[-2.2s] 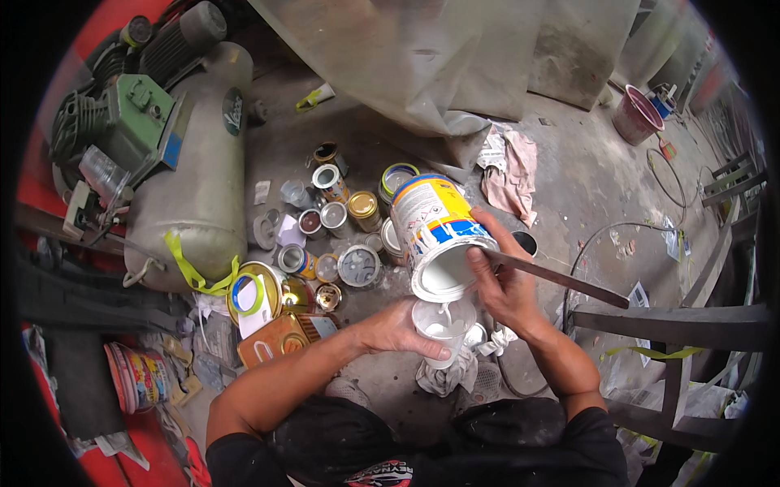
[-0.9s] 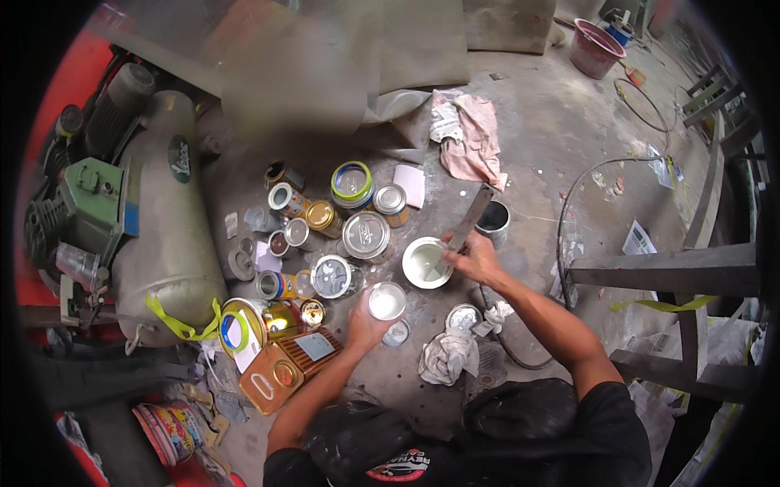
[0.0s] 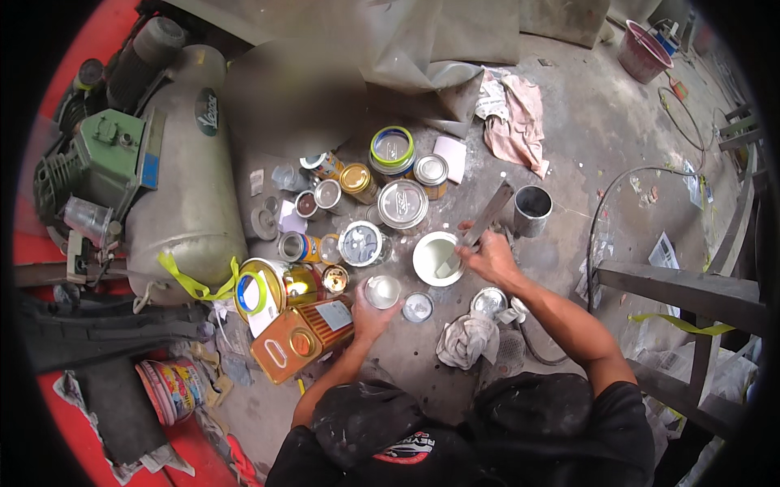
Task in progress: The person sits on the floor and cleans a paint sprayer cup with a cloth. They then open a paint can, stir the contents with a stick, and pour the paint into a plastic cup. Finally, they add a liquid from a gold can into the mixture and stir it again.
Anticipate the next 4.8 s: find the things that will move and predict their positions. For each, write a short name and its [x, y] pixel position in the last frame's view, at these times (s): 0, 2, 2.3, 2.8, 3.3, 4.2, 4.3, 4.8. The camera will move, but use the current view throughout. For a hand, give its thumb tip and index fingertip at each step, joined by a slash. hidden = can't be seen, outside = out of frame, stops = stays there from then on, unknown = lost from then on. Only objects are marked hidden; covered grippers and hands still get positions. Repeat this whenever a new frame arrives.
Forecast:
flat metal stirring stick: [480, 226] [452, 212] [395, 261] [397, 250] [393, 233] [413, 196] stops
round metal paint can lid: [489, 303] hidden hidden hidden hidden [497, 267] [485, 271] [431, 252]
crumpled white rag: [468, 341] [468, 341] [468, 341] [468, 341] [456, 328] [490, 314] [487, 313] [476, 305]
left hand: [401, 301]/[366, 278] [504, 299]/[496, 277] [513, 302]/[513, 287] [500, 305]/[500, 297] [492, 315]/[493, 308] [491, 293]/[491, 280] [479, 295]/[479, 285] [415, 264]/[411, 263]
right hand: [459, 247]/[461, 231] [437, 217]/[436, 222] [386, 271]/[410, 277] [386, 261]/[409, 264] [381, 251]/[396, 252] [391, 219]/[394, 223] [391, 215]/[397, 223] [390, 209]/[386, 211]

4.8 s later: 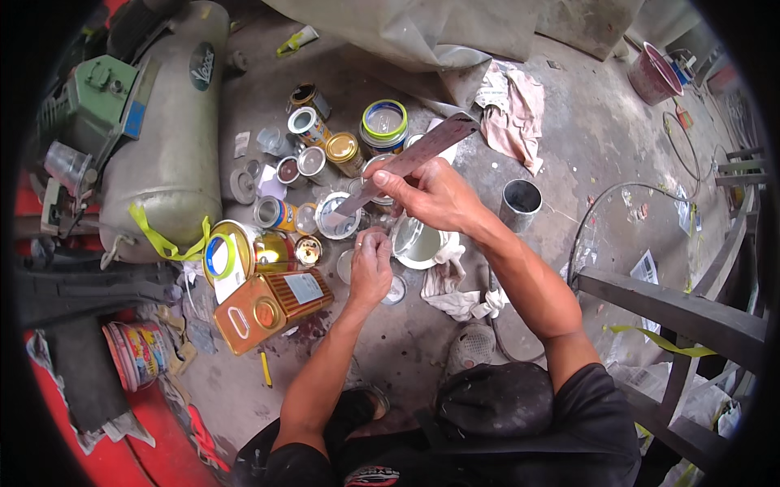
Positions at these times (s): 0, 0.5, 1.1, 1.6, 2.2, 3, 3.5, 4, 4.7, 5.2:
white, yellow and blue paint can: [420, 245] [420, 245] [409, 241] [417, 267] [429, 304] [341, 60] [349, 104] [344, 110] stops
flat metal stirring stick: [402, 166] [403, 166] [395, 179] [378, 212] [429, 176] [405, 237] [400, 259] [395, 251] [422, 242] [418, 229]
round metal paint can lid: [411, 233] [420, 236] [412, 239] [419, 264] [429, 303] [328, 59] [347, 96] [344, 102] stops
rectangular gold can: [272, 309] [272, 309] [272, 309] [272, 309] [272, 309] [272, 309] [272, 309] [272, 309] [263, 319] [279, 292]
left hand: [393, 243]/[389, 241] [417, 269]/[416, 260] [465, 249]/[437, 208] [452, 259]/[440, 226] [419, 309]/[443, 266] [339, 88]/[316, 36] [371, 108]/[347, 79] [193, 274]/[195, 266] [287, 351]/[246, 311] [295, 335]/[245, 280]
right hand: [375, 177]/[370, 181] [376, 179]/[370, 180] [374, 192]/[371, 192] [365, 225]/[367, 223] [416, 174]/[408, 179] [383, 248]/[381, 243] [385, 261]/[384, 259] [371, 258]/[373, 250] [387, 268]/[396, 259] [385, 251]/[394, 241]

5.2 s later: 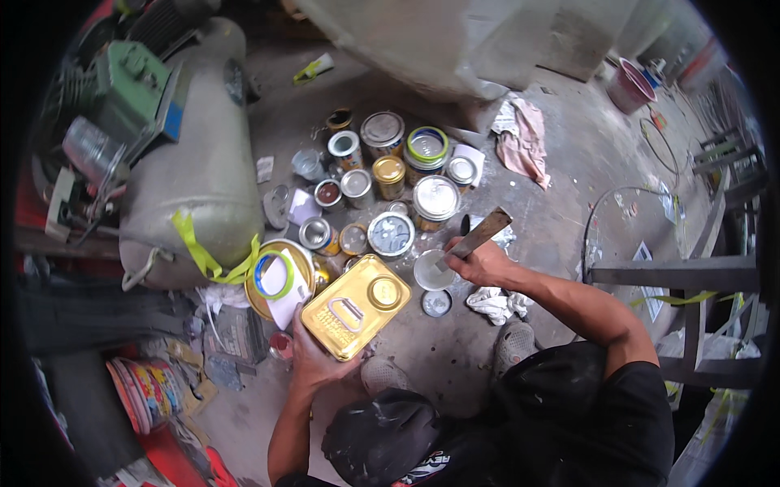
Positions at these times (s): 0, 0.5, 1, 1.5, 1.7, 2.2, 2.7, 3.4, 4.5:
flat metal stirring stick: [473, 240] [438, 267] [431, 282] stops
rectangular gold can: [356, 307] [379, 342] [387, 360] [386, 359] [388, 359] [387, 358] stops
left hand: [361, 353]/[304, 302] [362, 392]/[317, 302] [370, 391]/[339, 299] [367, 394]/[341, 298] [366, 396]/[343, 299] [366, 397]/[344, 299] [368, 399]/[341, 303] stops
right hand: [447, 261]/[449, 253] [427, 284]/[440, 282] [431, 299]/[442, 298] stops

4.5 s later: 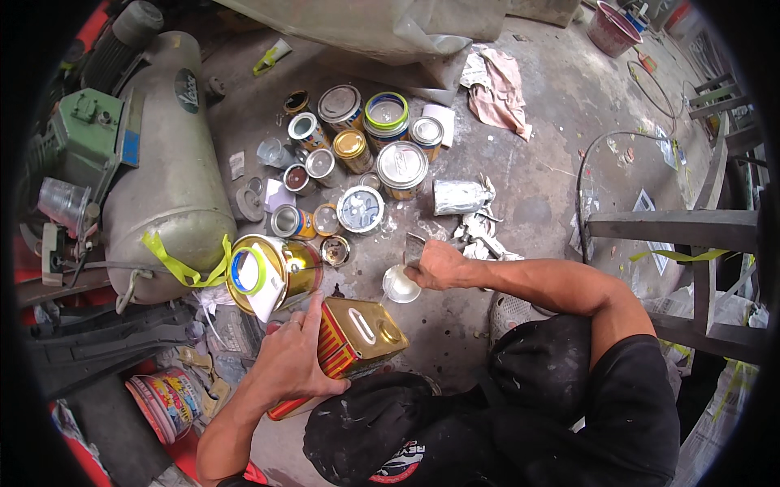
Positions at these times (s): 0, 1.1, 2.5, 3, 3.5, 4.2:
flat metal stirring stick: [413, 253] [413, 253] [418, 244] [410, 224] [426, 218] [412, 237]
rectangular gold can: [349, 345] [353, 340] [353, 328] [313, 321] [320, 323] [325, 333]
left hand: [344, 387]/[310, 294] [344, 382]/[312, 289] [338, 375]/[299, 294] [331, 365]/[268, 333] [344, 353]/[293, 339] [406, 347]/[386, 331]
right hand: [405, 271]/[423, 273] [407, 275]/[424, 274] [405, 264]/[416, 263] [394, 246]/[408, 241] [398, 240]/[406, 231] [400, 244]/[405, 241]

